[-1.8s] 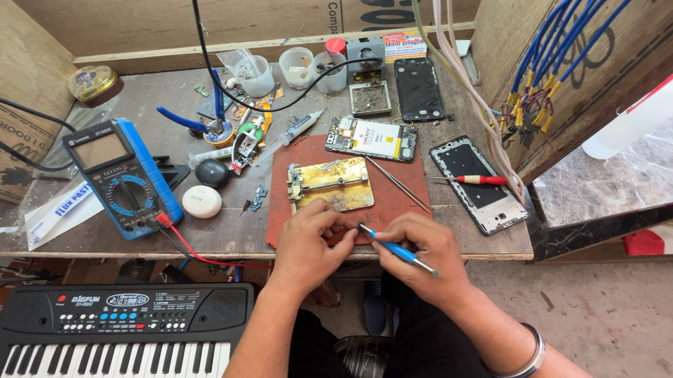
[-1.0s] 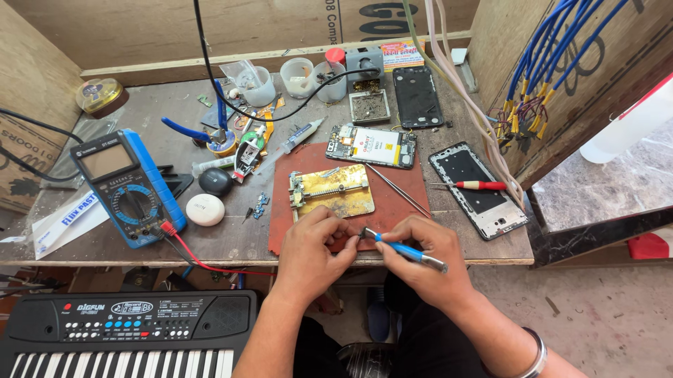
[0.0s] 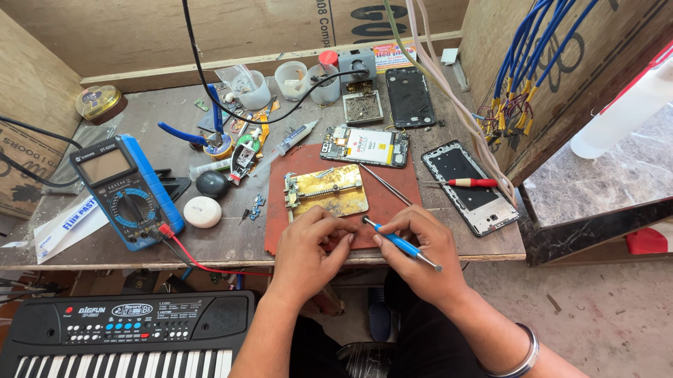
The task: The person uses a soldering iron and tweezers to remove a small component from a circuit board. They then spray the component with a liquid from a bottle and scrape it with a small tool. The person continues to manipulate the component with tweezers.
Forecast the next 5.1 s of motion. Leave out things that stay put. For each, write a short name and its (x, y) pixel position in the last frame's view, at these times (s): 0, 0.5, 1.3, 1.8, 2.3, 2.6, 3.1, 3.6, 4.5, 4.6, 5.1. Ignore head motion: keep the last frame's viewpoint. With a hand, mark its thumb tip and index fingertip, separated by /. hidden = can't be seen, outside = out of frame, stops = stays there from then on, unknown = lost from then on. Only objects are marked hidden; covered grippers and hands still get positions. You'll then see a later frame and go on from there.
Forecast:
blue-handled craft knife: (402, 245) (395, 244) (387, 250) (384, 249) (397, 253) (409, 264) (407, 291) (389, 285) (399, 218) (400, 218) (393, 218)
tiny black component: (354, 233) (350, 232) (349, 233) (348, 233) (357, 237) (367, 246) (363, 271) (343, 263) (353, 210) stops
left hand: (349, 238)/(350, 231) (343, 234)/(343, 226) (346, 236)/(339, 231) (345, 237)/(339, 231) (353, 240)/(347, 234) (365, 248)/(358, 243) (360, 274)/(355, 269) (340, 267)/(335, 264) (348, 216)/(347, 206) (349, 216)/(348, 206) (348, 216)/(345, 212)
right hand: (380, 239)/(384, 233) (375, 241)/(380, 234) (367, 244)/(375, 238) (366, 246)/(373, 240) (377, 249)/(385, 245) (395, 263)/(395, 255) (393, 293)/(392, 284) (380, 293)/(372, 281) (382, 217)/(384, 210) (383, 215)/(386, 209) (375, 216)/(382, 211)

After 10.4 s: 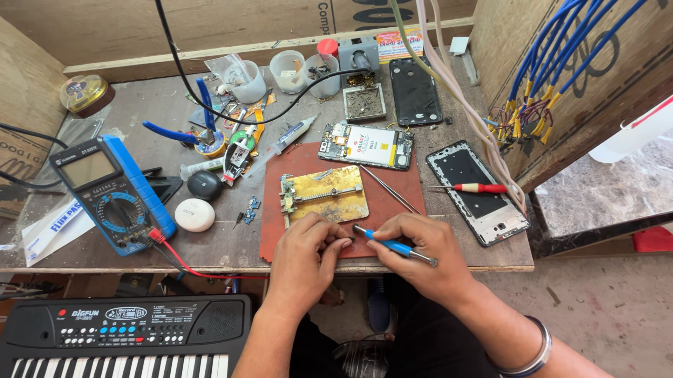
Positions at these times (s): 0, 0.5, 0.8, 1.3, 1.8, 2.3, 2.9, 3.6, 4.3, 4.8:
right hand: (375, 246)/(384, 238) (375, 247)/(382, 245) (379, 241)/(383, 233) (375, 255)/(379, 246) (375, 248)/(383, 244) (373, 250)/(385, 245) (377, 260)/(378, 252) (384, 263)/(381, 258) (381, 262)/(377, 258) (390, 255)/(385, 248)

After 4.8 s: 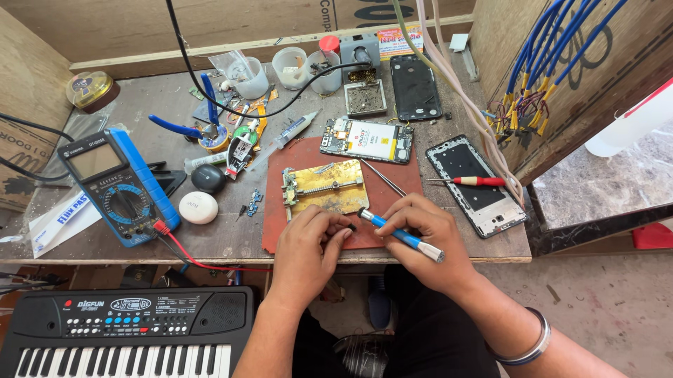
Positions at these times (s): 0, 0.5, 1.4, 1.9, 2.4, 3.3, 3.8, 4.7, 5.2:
blue-handled craft knife: (402, 235) (403, 242) (400, 243) (400, 245) (397, 242) (414, 234) (393, 243) (436, 222) (458, 251)
left hand: (347, 232)/(343, 226) (355, 231)/(353, 225) (352, 231)/(346, 231) (348, 231)/(347, 232) (348, 230)/(347, 229) (347, 233)/(346, 227) (346, 233)/(323, 223) (343, 239)/(343, 221) (347, 241)/(351, 232)
right hand: (389, 241)/(384, 233) (391, 248)/(387, 242) (386, 250)/(386, 247) (388, 253)/(387, 252) (387, 251)/(386, 248) (399, 241)/(398, 239) (382, 246)/(377, 239) (421, 217)/(403, 205) outside

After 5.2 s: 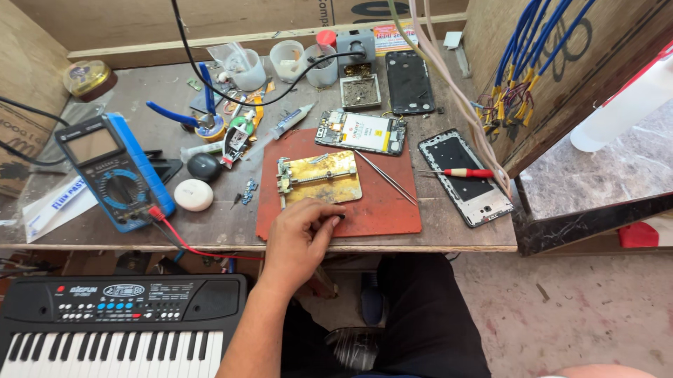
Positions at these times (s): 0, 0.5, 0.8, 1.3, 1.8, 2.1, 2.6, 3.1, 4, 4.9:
blue-handled craft knife: (440, 223) (481, 264) (525, 308) (410, 178) (372, 144) (372, 159) stops
metal tweezers: (387, 178) (387, 178) (387, 178) (387, 178) (387, 178) (379, 174) (384, 182) (389, 187) (380, 226) (373, 229)
tiny black component: (342, 216) (341, 217) (340, 216) (336, 218) (340, 219) (335, 211) (331, 210) (335, 209) (332, 209) (327, 209)
left hand: (336, 220)/(339, 211) (336, 220)/(338, 211) (334, 220)/(332, 213) (332, 221)/(325, 218) (335, 219)/(331, 212) (330, 214)/(326, 209) (327, 214)/(326, 204) (330, 212)/(326, 207) (329, 211)/(323, 208) (324, 216)/(323, 195)
right hand: outside/(508, 363) outside/(568, 340) (533, 370)/(491, 239) (404, 224)/(382, 159) (387, 169)/(381, 158) (385, 188)/(387, 180) (396, 193)/(390, 168) (399, 185)/(393, 181) (350, 217)/(357, 215) (351, 226)/(347, 219)

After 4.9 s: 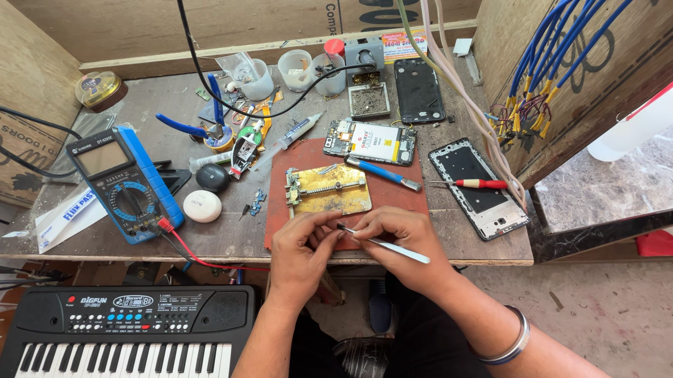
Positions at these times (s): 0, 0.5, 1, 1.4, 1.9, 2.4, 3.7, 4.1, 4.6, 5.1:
metal tweezers: (387, 246) (390, 238) (397, 229) (401, 232) (398, 231) (399, 217) (404, 225) (400, 213) (401, 226) (399, 228)
tiny black component: (341, 227) (345, 233) (347, 232) (350, 228) (349, 224) (353, 229) (349, 234) (346, 227) (347, 227) (351, 236)
left hand: (338, 233)/(337, 212) (339, 235)/(339, 227) (342, 238)/(344, 226) (341, 230)/(345, 222) (347, 225)/(346, 215) (347, 232)/(349, 223) (345, 233)/(345, 226) (342, 231)/(340, 222) (340, 230)/(342, 222) (347, 238)/(348, 230)
right hand: (366, 244)/(362, 238) (353, 237)/(365, 235) (358, 220)/(371, 242) (362, 235)/(367, 234) (370, 234)/(369, 227) (366, 230)/(374, 227) (374, 240)/(373, 232) (376, 225)/(383, 220) (375, 236)/(384, 232) (367, 236)/(381, 233)

